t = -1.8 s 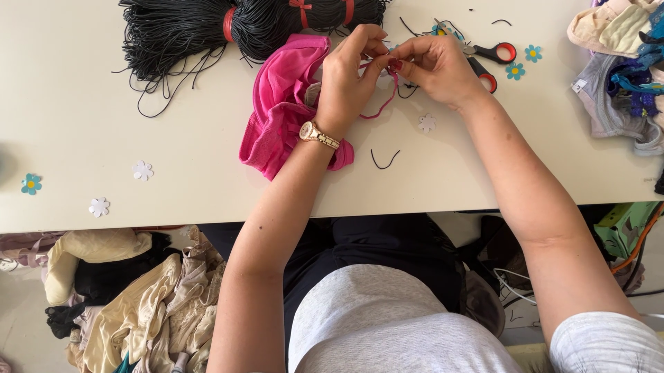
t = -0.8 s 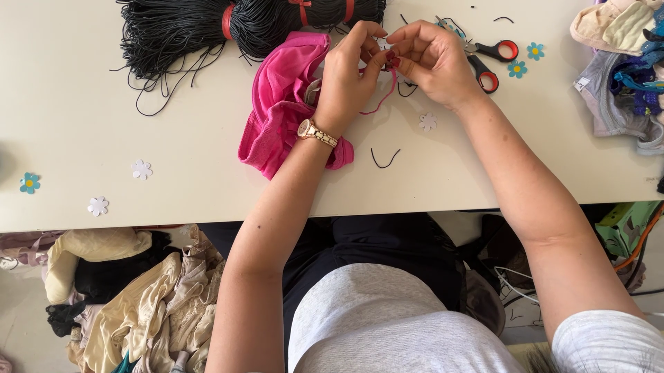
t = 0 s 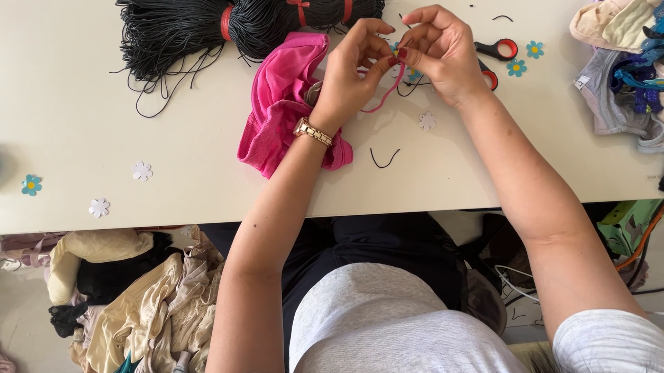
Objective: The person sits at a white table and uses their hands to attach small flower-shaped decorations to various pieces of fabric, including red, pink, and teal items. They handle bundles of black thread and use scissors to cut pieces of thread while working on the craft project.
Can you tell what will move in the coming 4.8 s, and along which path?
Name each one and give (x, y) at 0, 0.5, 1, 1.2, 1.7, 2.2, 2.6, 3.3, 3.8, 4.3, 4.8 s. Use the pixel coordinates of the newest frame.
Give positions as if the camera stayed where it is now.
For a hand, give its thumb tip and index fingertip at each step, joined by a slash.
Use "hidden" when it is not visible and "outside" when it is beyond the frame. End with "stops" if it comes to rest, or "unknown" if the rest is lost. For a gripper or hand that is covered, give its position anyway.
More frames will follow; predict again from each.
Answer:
left hand: (392, 59)/(389, 36) (399, 65)/(390, 36) (386, 65)/(387, 33) (382, 65)/(386, 31) (380, 65)/(383, 38) (381, 67)/(378, 35) (377, 61)/(379, 36) (378, 60)/(379, 38) (367, 57)/(367, 32) (361, 49)/(357, 36) (363, 46)/(358, 28)
right hand: (395, 51)/(404, 23) (394, 51)/(404, 22) (394, 51)/(402, 25) (395, 52)/(399, 27) (399, 57)/(402, 40) (397, 61)/(401, 37) (399, 54)/(404, 38) (397, 48)/(404, 45) (410, 44)/(406, 33) (422, 50)/(403, 50) (412, 46)/(403, 46)

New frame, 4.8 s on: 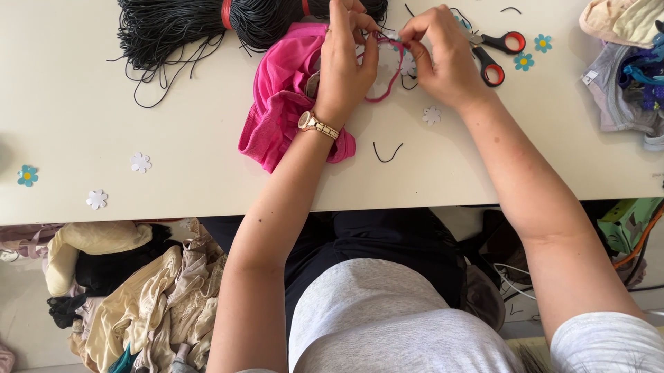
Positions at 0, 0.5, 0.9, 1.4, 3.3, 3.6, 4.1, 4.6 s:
pink bra: (283, 94) (284, 91) (306, 100) (326, 97) outside outside outside hidden
left hand: (367, 37)/(363, 17) (373, 25)/(375, 5) (302, 67)/(253, 45) (301, 106)/(282, 64) (399, 40)/(417, 23) (392, 40)/(397, 31) (415, 77)/(413, 71) (359, 54)/(380, 41)
right hand: (417, 37)/(408, 37) (404, 45)/(395, 28) (399, 47)/(389, 41) (366, 98)/(350, 41) outside (445, 4)/outside (447, 6)/outside (441, 25)/(450, 32)

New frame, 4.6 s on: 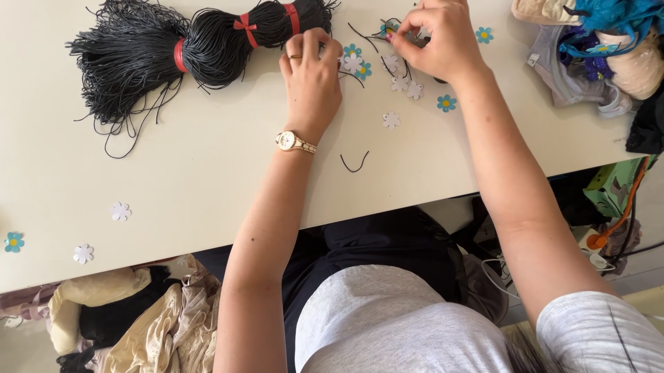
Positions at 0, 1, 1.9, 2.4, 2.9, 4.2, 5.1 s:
small blue and white flower tag: hidden (342, 55) (363, 53) (328, 38) (326, 32) (335, 36) (335, 41)
short black cord piece: hidden (385, 69) (385, 69) (385, 69) hidden (394, 52) (359, 35)
left hand: (318, 73)/(335, 58) (345, 59)/(347, 50) (356, 60)/(356, 57) (332, 46)/(328, 52) (324, 46)/(324, 49) (332, 48)/(329, 51) (331, 51)/(340, 35)
right hand: (391, 34)/(400, 40) (377, 39)/(383, 40) (365, 54)/(369, 51) (381, 31)/(381, 35) (372, 61)/(384, 50) (388, 26)/(391, 37) (372, 36)/(366, 35)

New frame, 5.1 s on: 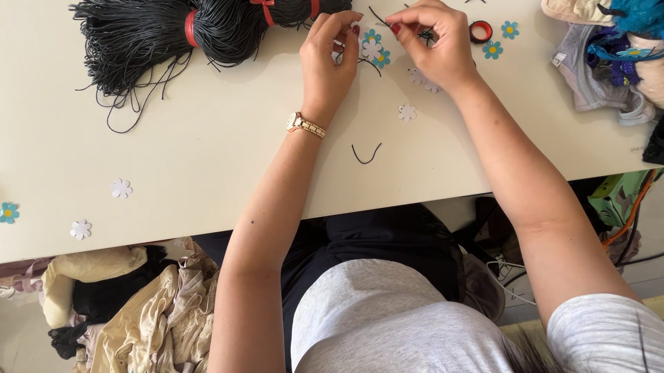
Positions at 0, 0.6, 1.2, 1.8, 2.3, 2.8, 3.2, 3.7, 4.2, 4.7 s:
small blue and white flower tag: (355, 25) (364, 33) (370, 38) (371, 38) (374, 41) (376, 40) (376, 39) (371, 40) (369, 40) (374, 43)
short black cord piece: (382, 20) (380, 30) (379, 37) (379, 36) (375, 31) (377, 37) (378, 36) (373, 36) (368, 33) (379, 35)
left hand: (349, 35)/(361, 19) (354, 39)/(348, 7) (356, 36)/(349, 4) (358, 37)/(353, 9) (365, 41)/(363, 28) (368, 43)/(366, 43) (364, 51)/(379, 31) (359, 47)/(375, 24) (355, 47)/(369, 16) (361, 48)/(377, 12)
right hand: (394, 22)/(388, 20) (391, 25)/(395, 31) (386, 30)/(390, 36) (386, 32)/(390, 38) (378, 33)/(388, 39) (387, 33)/(384, 40) (388, 34)/(382, 40) (381, 45)/(382, 36) (366, 76)/(380, 47) (380, 41)/(382, 44)

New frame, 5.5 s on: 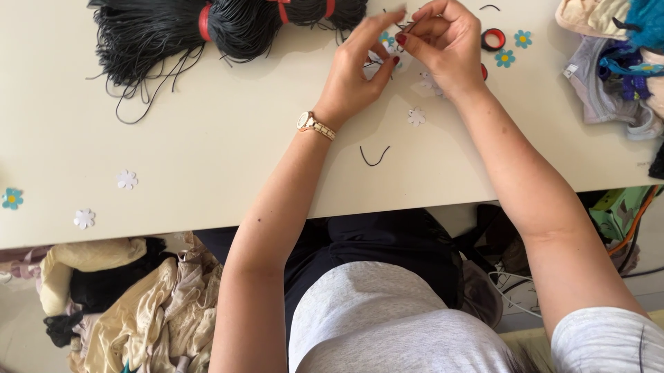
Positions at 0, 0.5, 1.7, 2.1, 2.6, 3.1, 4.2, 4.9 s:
cream satin garment: (127, 308) (127, 308) (124, 316) (65, 306) (112, 288) (117, 283) stops
small blue and white flower tag: (393, 44) (361, 73) (233, 136) (236, 136) (232, 135) (235, 136) (236, 133) hidden
short black cord piece: (405, 29) (364, 48) (235, 126) (237, 126) (233, 125) (237, 126) hidden hidden
left hand: (386, 61)/(401, 14) (262, 20)/(262, 40) (165, 302)/(166, 294) outside/(31, 343) (53, 342)/(3, 358) (133, 348)/(105, 350) unknown
right hand: (396, 37)/(415, 23) (361, 48)/(369, 39) (235, 131)/(240, 129) (238, 132)/(240, 129) (235, 130)/(237, 129) (235, 132)/(242, 130) (240, 127)/(239, 126) outside

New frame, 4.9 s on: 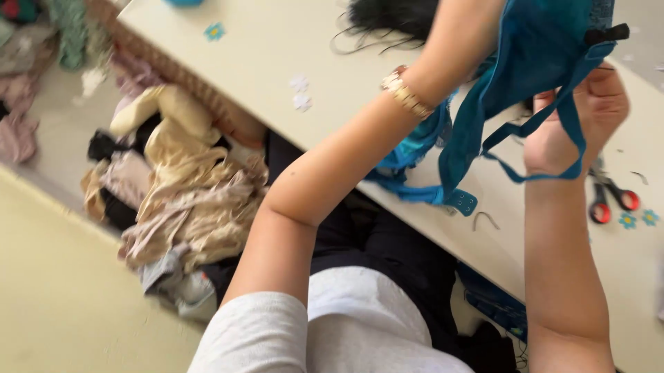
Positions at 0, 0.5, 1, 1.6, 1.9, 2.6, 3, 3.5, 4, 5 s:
teal bra: hidden (497, 97) (515, 115) (479, 121) (455, 121) (453, 125) (418, 111) (417, 113) (423, 113) (424, 112)
small blue and white flower tag: hidden hidden hidden hidden (549, 136) (546, 145) (547, 145) hidden hidden (527, 126)
right hand: (566, 66)/(562, 71) (590, 113)/(593, 104) (524, 120)/(526, 119) (549, 123)/(543, 125) (575, 120)/(569, 125) (572, 119)/(563, 125) (572, 118)/(566, 123) (563, 119)/(556, 119) (531, 120)/(529, 118) (531, 118)/(537, 120)

